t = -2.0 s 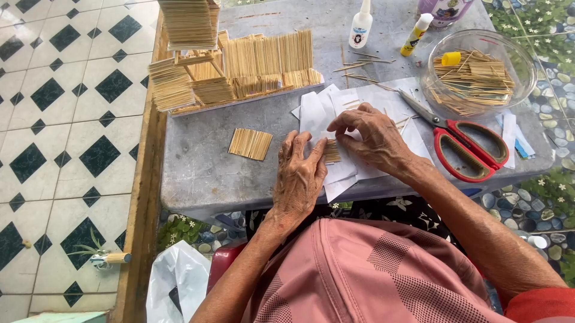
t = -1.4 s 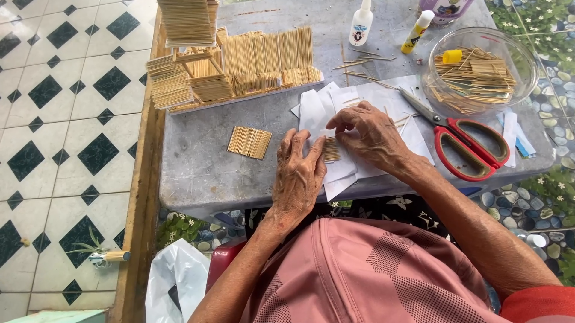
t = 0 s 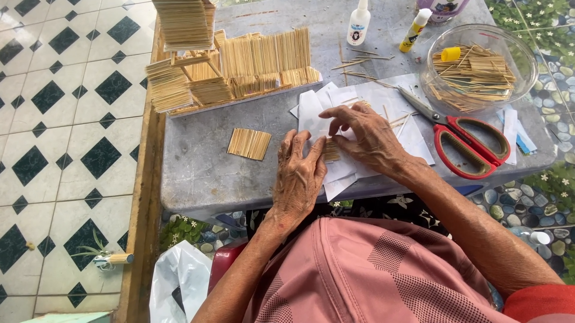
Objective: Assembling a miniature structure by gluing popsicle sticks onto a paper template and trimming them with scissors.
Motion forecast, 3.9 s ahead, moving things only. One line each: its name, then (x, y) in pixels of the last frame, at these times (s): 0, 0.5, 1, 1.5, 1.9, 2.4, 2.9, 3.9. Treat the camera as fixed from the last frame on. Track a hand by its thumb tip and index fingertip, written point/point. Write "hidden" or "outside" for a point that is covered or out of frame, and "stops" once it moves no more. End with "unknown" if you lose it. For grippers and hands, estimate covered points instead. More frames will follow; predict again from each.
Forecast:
red-handled scissors: (448, 125) (448, 125) (448, 125) (448, 125) (448, 125) (449, 123) (377, 176) (366, 175)
pink rectangular block: hidden (379, 151) (379, 151) (379, 151) (378, 144) (385, 139) stops
right hand: (334, 137)/(323, 118) (551, 272)/(574, 278) unknown

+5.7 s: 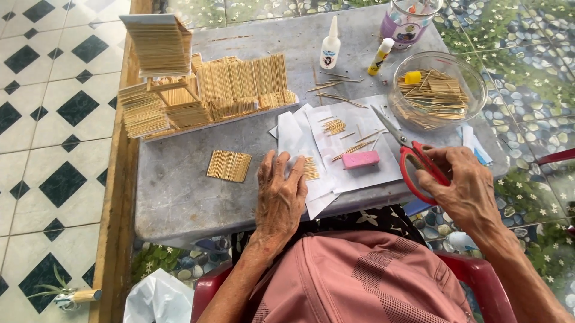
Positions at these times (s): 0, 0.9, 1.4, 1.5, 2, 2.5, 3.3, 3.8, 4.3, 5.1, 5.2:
short thin wooden stick: hidden hidden hidden (336, 126) (336, 114) (303, 143) (306, 154) stops
left hand: (311, 169)/(311, 153) (299, 175)/(299, 159) (299, 175)/(298, 159) (299, 175)/(298, 159) (298, 175)/(299, 160) (302, 174)/(299, 158) stops
right hand: (399, 179)/(408, 163) (345, 124)/(346, 123) (335, 126)/(340, 122) (335, 126)/(340, 122) (340, 118)/(338, 109) (304, 144)/(307, 142) (313, 152)/(314, 148) (310, 152)/(314, 151) (309, 149)/(313, 151) (314, 152)/(316, 149) (313, 152)/(314, 150)

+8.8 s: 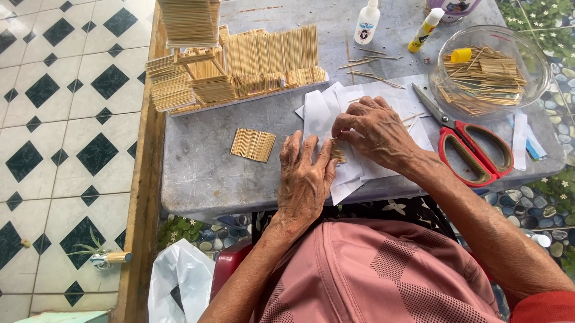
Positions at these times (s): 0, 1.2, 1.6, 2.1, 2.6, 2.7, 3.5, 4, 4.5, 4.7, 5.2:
right hand: (337, 134)/(338, 133) (340, 133)/(343, 130) (340, 135)/(346, 131) (339, 135)/(347, 133) (340, 135)/(350, 132) (339, 135)/(350, 132) (353, 130)/(359, 127) (401, 132)/(391, 118) (364, 143)/(343, 119) (362, 145)/(341, 121) (358, 146)/(339, 122)

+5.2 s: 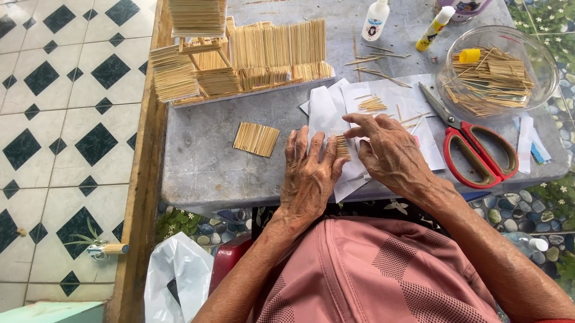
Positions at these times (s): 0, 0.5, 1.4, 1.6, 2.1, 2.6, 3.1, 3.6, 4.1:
right hand: (364, 144)/(346, 118) (360, 141)/(343, 117) (356, 144)/(333, 120) (355, 145)/(333, 120) (355, 144)/(334, 122) (353, 146)/(334, 121) (353, 145)/(337, 121) stops

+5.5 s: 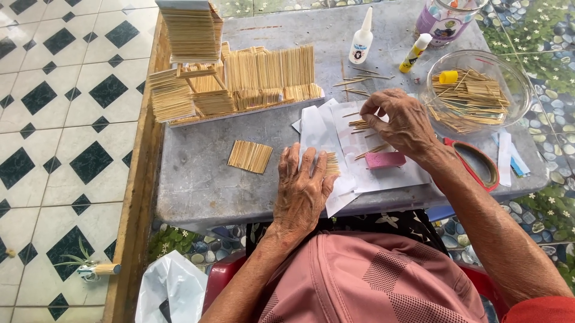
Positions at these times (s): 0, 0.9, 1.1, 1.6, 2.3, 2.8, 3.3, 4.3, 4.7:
short thin wooden stick: (361, 122) (336, 145) (328, 149) (329, 151) (329, 151) hidden hidden hidden hidden
right hand: (365, 117)/(366, 113) (343, 142)/(343, 140) (334, 146)/(334, 146) (332, 148)/(330, 149) (340, 147)/(335, 140) (338, 148)/(327, 137) (337, 148)/(326, 138) (341, 151)/(329, 136) (341, 150)/(330, 135)

